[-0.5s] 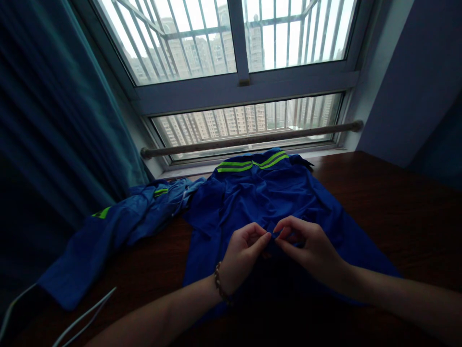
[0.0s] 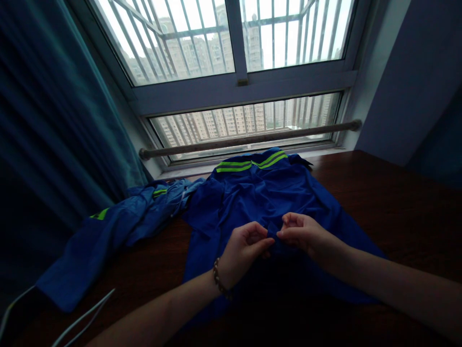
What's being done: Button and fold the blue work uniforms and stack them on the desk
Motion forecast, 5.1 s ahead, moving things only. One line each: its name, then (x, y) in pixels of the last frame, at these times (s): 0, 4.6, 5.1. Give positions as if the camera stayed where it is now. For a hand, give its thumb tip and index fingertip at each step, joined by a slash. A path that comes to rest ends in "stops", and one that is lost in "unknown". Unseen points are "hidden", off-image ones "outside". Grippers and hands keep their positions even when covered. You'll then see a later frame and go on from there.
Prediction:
dark blue work jacket: (269, 210) (272, 172) (282, 217)
right hand: (277, 233)/(285, 225) (273, 36)/(268, 70) (329, 197)/(325, 185)

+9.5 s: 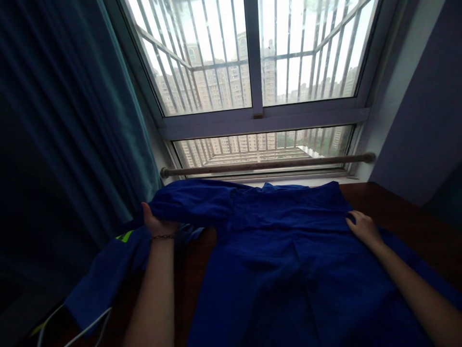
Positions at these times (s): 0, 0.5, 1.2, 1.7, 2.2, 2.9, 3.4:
left hand: (147, 203)/(169, 193) (233, 159)/(231, 157) (254, 215)/(252, 207) (252, 215)/(246, 206) (254, 215)/(245, 204) (256, 217)/(246, 207) (255, 217)/(244, 207)
right hand: (347, 218)/(348, 213) (347, 218)/(348, 212) (333, 203)/(333, 200) (305, 176)/(306, 175) unknown

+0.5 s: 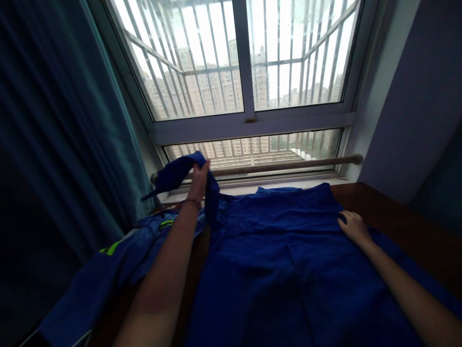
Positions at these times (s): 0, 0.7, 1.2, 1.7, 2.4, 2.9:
left hand: (225, 164)/(224, 162) (248, 220)/(246, 211) (246, 219)/(240, 210) (248, 220)/(239, 208) (250, 222)/(240, 211) (249, 222)/(238, 212)
right hand: (339, 218)/(340, 212) (325, 204)/(325, 201) (298, 178)/(298, 178) unknown

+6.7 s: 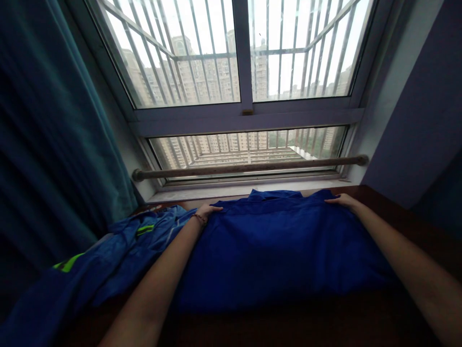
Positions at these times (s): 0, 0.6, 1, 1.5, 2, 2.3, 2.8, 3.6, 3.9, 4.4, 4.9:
dark blue work jacket: (280, 246) (287, 154) (307, 286) (311, 296) (306, 272) (313, 285) (310, 277) (306, 269) (308, 269) (307, 262) (366, 318)
left hand: (224, 209)/(221, 208) (200, 155)/(198, 149) (190, 299)/(209, 293) outside (265, 266)/(258, 271) outside/(283, 343) (270, 270)/(269, 280) (311, 324)/(315, 289) (304, 323)/(311, 290) (276, 296)/(271, 258) (264, 268)/(262, 249)
right hand: (324, 202)/(329, 202) (377, 140)/(373, 135) (434, 292)/(425, 288) outside (329, 257)/(332, 268) outside/(387, 346) (368, 279)/(360, 281) (324, 313)/(308, 278) (342, 318)/(317, 280) (354, 292)/(335, 259) outside

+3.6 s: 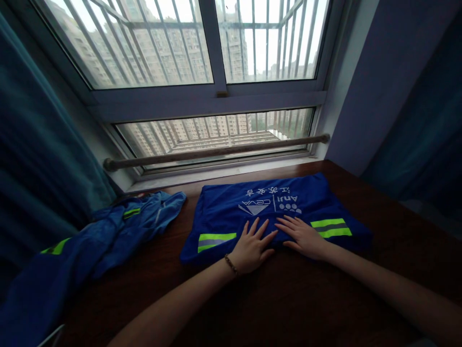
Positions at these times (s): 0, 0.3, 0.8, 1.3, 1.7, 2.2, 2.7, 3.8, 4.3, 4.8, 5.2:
dark blue work jacket: (270, 216) (271, 215) (273, 214) (303, 234) (305, 231) (337, 226) (371, 217) (337, 197) stops
light blue work shirt: (95, 247) (95, 247) (95, 247) (95, 247) (95, 247) (95, 247) (95, 247) (95, 247) (95, 247) (71, 257) (128, 263)
left hand: (275, 252)/(279, 231) (271, 253)/(276, 232) (253, 243)/(249, 219) (243, 226)/(241, 214) (244, 226)/(243, 214) (245, 229)/(246, 216) (246, 229)/(246, 220) (245, 233)/(245, 222) (244, 236)/(243, 225) (159, 224)/(156, 219) (208, 229)/(212, 222)
right hand: (284, 244)/(275, 226) (294, 243)/(280, 226) (307, 231)/(296, 213) (305, 275)/(298, 257) (281, 284)/(259, 256) (298, 248)/(287, 227) (329, 224)/(319, 209) (330, 225)/(321, 211) (295, 231)/(288, 217) (266, 257)/(258, 253) (266, 251)/(259, 247)

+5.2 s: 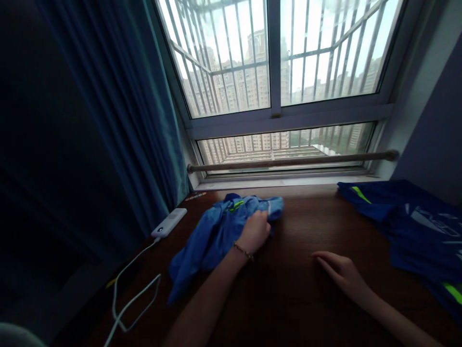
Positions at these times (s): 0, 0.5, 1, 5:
light blue work shirt: (220, 233) (304, 260) (297, 232) (293, 269)
left hand: (267, 225)/(268, 220) (270, 236)/(264, 228) (246, 199)/(235, 190) (272, 212)/(269, 205)
right hand: (322, 259)/(313, 255) (355, 244)/(346, 246) (357, 190)/(353, 185) (392, 298)/(384, 300)

